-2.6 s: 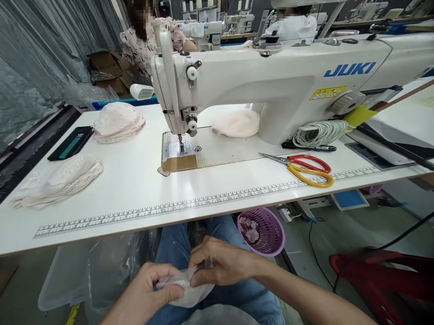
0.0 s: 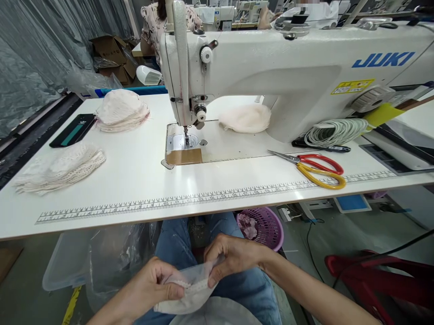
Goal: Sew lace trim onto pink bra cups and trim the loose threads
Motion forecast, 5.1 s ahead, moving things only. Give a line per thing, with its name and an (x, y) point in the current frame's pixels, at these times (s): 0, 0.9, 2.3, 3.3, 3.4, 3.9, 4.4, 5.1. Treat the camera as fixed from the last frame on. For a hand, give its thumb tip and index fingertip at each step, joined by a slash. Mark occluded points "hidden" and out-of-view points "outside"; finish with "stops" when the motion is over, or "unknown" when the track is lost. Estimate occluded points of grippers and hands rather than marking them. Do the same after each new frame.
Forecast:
pale pink bra cup with lace and mesh: (189, 290) (188, 286) (193, 286) (190, 290) (188, 291) (188, 289) (192, 289) (181, 296)
left hand: (191, 289)/(186, 304) (183, 284)/(182, 292) (183, 291)/(185, 297) (191, 289)/(184, 304) (192, 289)/(180, 305) (186, 285)/(184, 302) (186, 289)/(193, 291) (188, 277)/(176, 292)
right hand: (212, 293)/(206, 287) (210, 291)/(204, 286) (217, 289)/(211, 284) (204, 307)/(202, 290) (198, 297)/(200, 289) (197, 296)/(203, 289) (207, 284)/(204, 284) (191, 293)/(199, 278)

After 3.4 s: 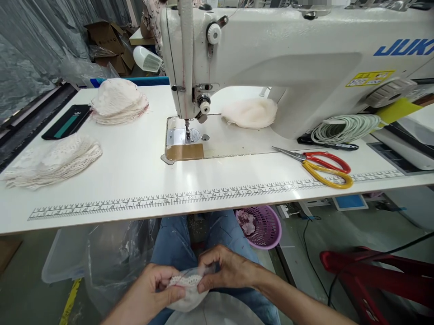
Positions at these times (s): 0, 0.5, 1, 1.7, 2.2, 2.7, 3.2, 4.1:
pale pink bra cup with lace and mesh: (189, 290) (189, 287) (193, 288) (181, 294) (198, 247) (205, 265) (197, 262) (216, 272)
pale lace fabric piece: hidden hidden hidden hidden (94, 180) (113, 175) stops
left hand: (193, 288)/(180, 303) (186, 284)/(184, 300) (186, 288)/(193, 289) (188, 275)/(176, 289) (103, 136)/(106, 142) (196, 262)/(206, 260) (199, 254)/(207, 257) (218, 250)/(218, 251)
right hand: (199, 297)/(201, 287) (198, 296)/(203, 288) (209, 284)/(205, 283) (192, 292)/(199, 276) (204, 248)/(202, 220) (209, 252)/(210, 252) (211, 255)/(208, 241) (231, 249)/(227, 257)

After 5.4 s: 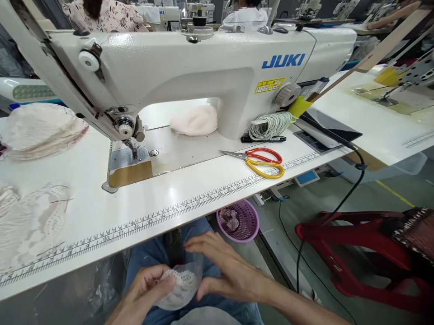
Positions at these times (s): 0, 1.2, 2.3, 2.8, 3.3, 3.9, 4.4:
pale pink bra cup with lace and mesh: (180, 285) (181, 302) (172, 323) outside outside outside outside
left hand: (179, 273)/(179, 290) outside/(184, 309) outside outside outside (173, 320)/outside unknown
right hand: (196, 290)/(188, 252) (181, 300)/(182, 305) outside/(186, 318) outside/(179, 322) outside outside/(179, 321) unknown

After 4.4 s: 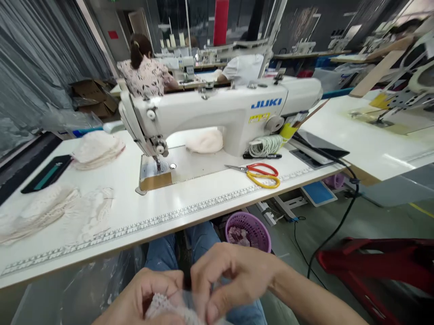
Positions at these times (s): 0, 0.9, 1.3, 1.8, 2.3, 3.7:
pale pink bra cup with lace and mesh: (175, 311) (152, 214) (156, 192) (152, 178) stops
pale lace fabric piece: (92, 215) (92, 215) (92, 215) (92, 215) (92, 215) (138, 188)
left hand: (189, 314)/outside (154, 205)/(148, 212) (151, 177)/(160, 179) (155, 169)/(163, 169) (150, 167)/(157, 170) (152, 159)/(146, 166)
right hand: (206, 311)/(203, 323) (165, 224)/(168, 221) (162, 180)/(162, 186) (163, 173)/(160, 174) (166, 175)/(161, 170) (162, 174)/(164, 172)

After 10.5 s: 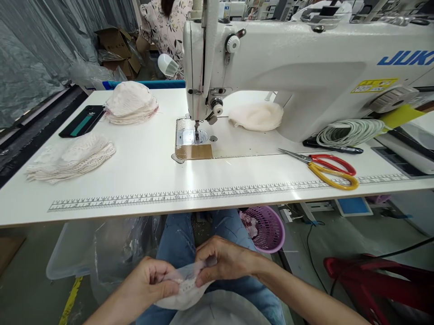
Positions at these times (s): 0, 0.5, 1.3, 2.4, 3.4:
pale pink bra cup with lace and mesh: (184, 287) (185, 289) (184, 290) (182, 283) (189, 275)
left hand: (188, 279)/(182, 295) (193, 286)/(188, 298) (183, 285)/(180, 299) (185, 283)/(181, 288) (182, 282)/(182, 282)
right hand: (196, 296)/(196, 284) (200, 295)/(199, 286) (209, 295)/(203, 286) (192, 299)/(194, 283) (191, 280)/(196, 275)

